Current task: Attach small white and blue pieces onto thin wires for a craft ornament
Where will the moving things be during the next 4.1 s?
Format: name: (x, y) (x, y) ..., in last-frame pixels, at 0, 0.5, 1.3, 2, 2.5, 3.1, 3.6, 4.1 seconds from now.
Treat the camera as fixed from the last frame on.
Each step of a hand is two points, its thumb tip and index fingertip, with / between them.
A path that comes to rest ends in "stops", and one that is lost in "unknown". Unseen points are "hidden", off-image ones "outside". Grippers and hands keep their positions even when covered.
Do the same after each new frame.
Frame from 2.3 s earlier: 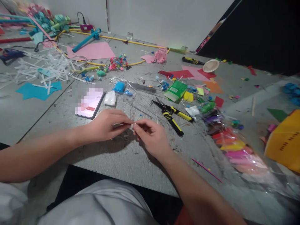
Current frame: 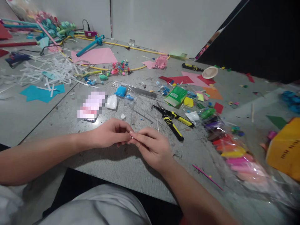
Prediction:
small flat white clay disc: hidden hidden hidden (128, 128) (134, 140) (134, 139) (133, 139) (133, 143)
left hand: (138, 143)/(131, 141) (134, 145)/(129, 142) (124, 125)/(124, 127) (127, 129)/(128, 130) (137, 146)/(135, 143) (134, 145)/(133, 143) (135, 146)/(133, 143) (133, 149)/(135, 148)
right hand: (133, 142)/(128, 133) (134, 141)/(128, 134) (143, 131)/(141, 130) (139, 132)/(139, 130) (136, 146)/(135, 147) (136, 145)/(135, 146) (136, 144)/(137, 147) (133, 148)/(144, 156)

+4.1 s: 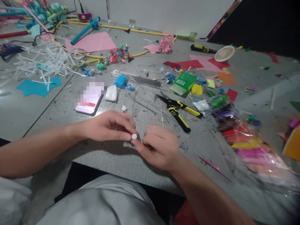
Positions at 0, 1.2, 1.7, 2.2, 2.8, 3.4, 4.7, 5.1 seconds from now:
small flat white clay disc: (134, 136) (125, 119) (124, 119) (124, 119) (124, 119) (124, 119) hidden hidden
small white clay lump: (124, 108) hidden hidden (132, 118) (125, 108) hidden (121, 105) (121, 105)
left hand: (135, 142)/(136, 141) (122, 115)/(126, 118) (123, 107)/(124, 109) (131, 118)/(133, 119) (124, 109)/(127, 109) (123, 103)/(125, 102) (133, 138)/(126, 137) (131, 128)/(126, 130)
right hand: (135, 142)/(146, 150) (141, 127)/(149, 135) (139, 124)/(146, 130) (136, 121)/(134, 122) (145, 112)/(144, 121) (138, 119)/(136, 120) (130, 134)/(130, 131) (138, 127)/(135, 126)

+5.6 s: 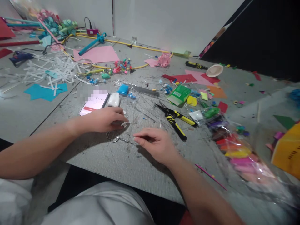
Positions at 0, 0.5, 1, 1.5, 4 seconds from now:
small flat white clay disc: hidden (131, 125) (136, 142) (137, 143) hidden
left hand: (120, 124)/(127, 123) (129, 127)/(136, 129) (135, 147)/(138, 147) (133, 150)/(140, 146) outside
right hand: (135, 139)/(133, 137) (142, 135)/(142, 138) (139, 147)/(138, 146) (140, 148)/(136, 147) unknown

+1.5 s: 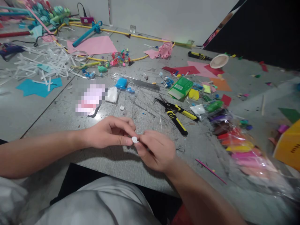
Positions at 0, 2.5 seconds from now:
left hand: (131, 146)/(139, 143) outside

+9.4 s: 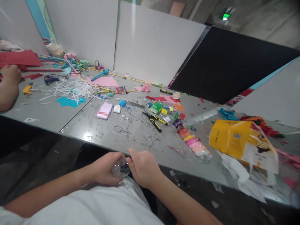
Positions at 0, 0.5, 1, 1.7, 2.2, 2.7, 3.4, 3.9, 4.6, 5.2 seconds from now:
small white clay lump: (124, 116) (124, 116) (124, 116) hidden hidden hidden (130, 111) (131, 112) (130, 112) hidden
clear plastic water bottle: (120, 169) (123, 166) (124, 168) (200, 167) (213, 153) (212, 142) hidden hidden hidden hidden
right hand: (127, 159)/(128, 150) (129, 152)/(130, 154) (132, 153)/(131, 154) (219, 141)/(229, 137) (233, 134)/(242, 133) (175, 112)/(174, 110) (131, 114)/(130, 115) (131, 115)/(131, 115) (135, 113)/(134, 117) (133, 115)/(132, 116)

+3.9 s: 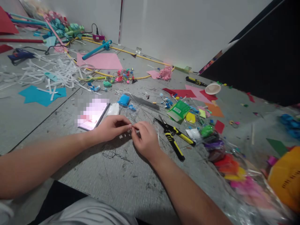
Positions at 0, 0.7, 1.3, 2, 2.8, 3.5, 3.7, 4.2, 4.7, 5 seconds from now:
left hand: (135, 127)/(130, 128) (131, 126)/(128, 125) (123, 124)/(126, 126) (132, 133)/(128, 135) (128, 138)/(124, 136) (123, 130)/(126, 129) (121, 126)/(123, 128) (127, 132)/(132, 128) (129, 130)/(132, 128) (132, 136)/(133, 134)
right hand: (133, 129)/(132, 128) (140, 126)/(138, 131) (136, 127)/(135, 128) (131, 134)/(128, 131) (127, 136)/(127, 134) (137, 129)/(136, 129) (136, 129)/(135, 130) (140, 126)/(141, 134) unknown

